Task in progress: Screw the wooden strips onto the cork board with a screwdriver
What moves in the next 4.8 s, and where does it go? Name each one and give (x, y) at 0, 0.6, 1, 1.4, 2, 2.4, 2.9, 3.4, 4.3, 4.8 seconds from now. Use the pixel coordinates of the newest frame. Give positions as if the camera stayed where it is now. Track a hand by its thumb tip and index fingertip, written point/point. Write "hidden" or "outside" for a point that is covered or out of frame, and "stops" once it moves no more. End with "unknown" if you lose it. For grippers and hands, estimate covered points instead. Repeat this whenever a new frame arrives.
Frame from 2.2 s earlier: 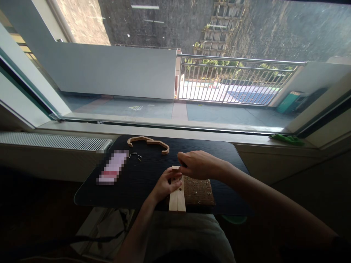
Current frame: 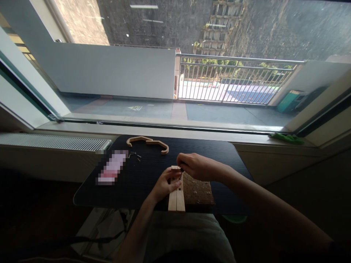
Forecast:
left hand: (183, 182)/(183, 176) (183, 182)/(182, 176) (182, 182)/(182, 177) (181, 182)/(182, 177) (182, 182)/(182, 177) (181, 182)/(176, 175) (180, 182)/(171, 167) (182, 182)/(176, 166) (183, 182)/(177, 168) (181, 182)/(173, 163)
right hand: (180, 166)/(178, 169) (179, 168)/(182, 169) (177, 167)/(184, 168) (177, 165)/(172, 164) (175, 165)/(171, 165) (179, 166)/(170, 164) (180, 166)/(172, 159) (180, 167)/(173, 160) (178, 168)/(176, 164) (179, 170)/(178, 166)

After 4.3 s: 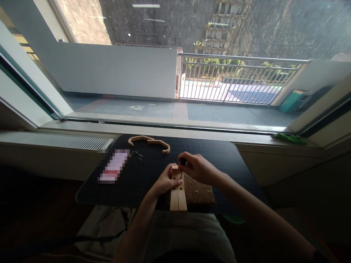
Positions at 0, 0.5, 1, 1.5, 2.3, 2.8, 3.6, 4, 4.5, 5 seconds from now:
left hand: (184, 181)/(178, 167) (182, 182)/(174, 163) (181, 182)/(177, 169) (179, 181)/(176, 166) (182, 182)/(174, 162) unknown
right hand: (179, 168)/(177, 163) (180, 170)/(179, 166) (188, 167)/(184, 164) (187, 167)/(184, 166) (183, 168)/(182, 168) (181, 169)/(180, 169) (181, 168)/(183, 169) (181, 167)/(183, 169) (181, 171)/(181, 168) (183, 171)/(183, 170)

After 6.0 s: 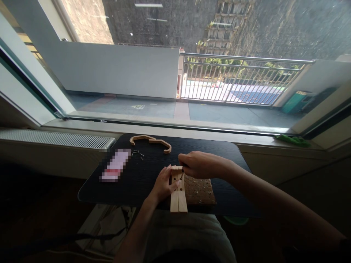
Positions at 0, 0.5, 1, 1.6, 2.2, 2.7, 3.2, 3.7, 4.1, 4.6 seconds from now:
right hand: (182, 169)/(183, 169) (178, 168)/(178, 164) (179, 169)/(181, 166) (182, 168)/(184, 167) (186, 171)/(186, 172) (189, 170)/(186, 171) (185, 171)/(186, 170) (178, 170)/(182, 164) (179, 167)/(181, 169) (179, 166)/(182, 168)

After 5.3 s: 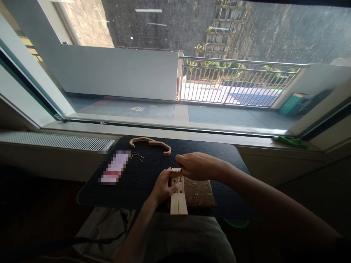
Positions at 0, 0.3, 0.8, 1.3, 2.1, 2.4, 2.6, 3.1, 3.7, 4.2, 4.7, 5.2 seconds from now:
left hand: (178, 183)/(177, 171) (177, 183)/(177, 171) (177, 183)/(177, 170) (178, 183)/(177, 172) (178, 183)/(177, 170) (171, 174)/(171, 170) (177, 174)/(175, 175) (183, 173)/(180, 176) (180, 172)/(183, 173) (181, 176)/(180, 180) (183, 171)/(182, 174) (182, 174)/(184, 174)
right hand: (179, 171)/(180, 168) (180, 171)/(181, 170) (179, 170)/(182, 169) (178, 170)/(179, 169) (178, 170)/(176, 171) (177, 170)/(178, 172) (176, 169)/(179, 170) (178, 168)/(182, 169) (182, 170)/(176, 164) (182, 171)/(174, 173) (180, 166)/(175, 161) (184, 169)/(175, 161)

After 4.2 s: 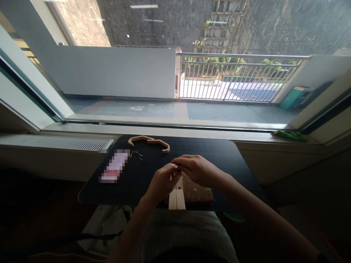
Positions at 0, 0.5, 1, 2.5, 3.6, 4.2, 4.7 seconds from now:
left hand: (179, 173)/(179, 176) (181, 168)/(181, 171) (180, 171)/(182, 170) (175, 177)/(175, 169) stops
right hand: (180, 167)/(172, 169) (177, 163)/(172, 158) (182, 165)/(173, 158) (183, 165)/(175, 156) (184, 166)/(175, 153) (182, 165)/(171, 154) (179, 164)/(171, 155)

